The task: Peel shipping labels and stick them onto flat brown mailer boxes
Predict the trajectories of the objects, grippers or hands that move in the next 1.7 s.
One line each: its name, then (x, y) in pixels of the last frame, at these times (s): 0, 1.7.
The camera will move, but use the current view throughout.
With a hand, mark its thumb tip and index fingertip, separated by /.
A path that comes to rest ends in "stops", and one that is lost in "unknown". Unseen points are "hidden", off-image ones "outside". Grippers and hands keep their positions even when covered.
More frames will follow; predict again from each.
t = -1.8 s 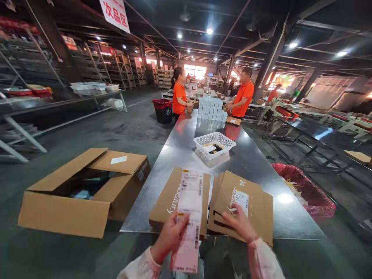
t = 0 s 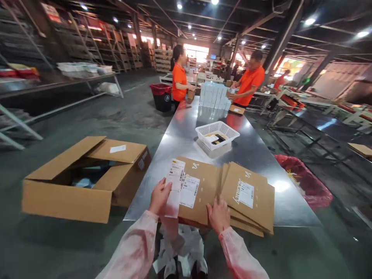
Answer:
flat brown mailer box: (195, 190) (240, 196)
right hand: (210, 203)/(213, 198) (169, 224)/(170, 203)

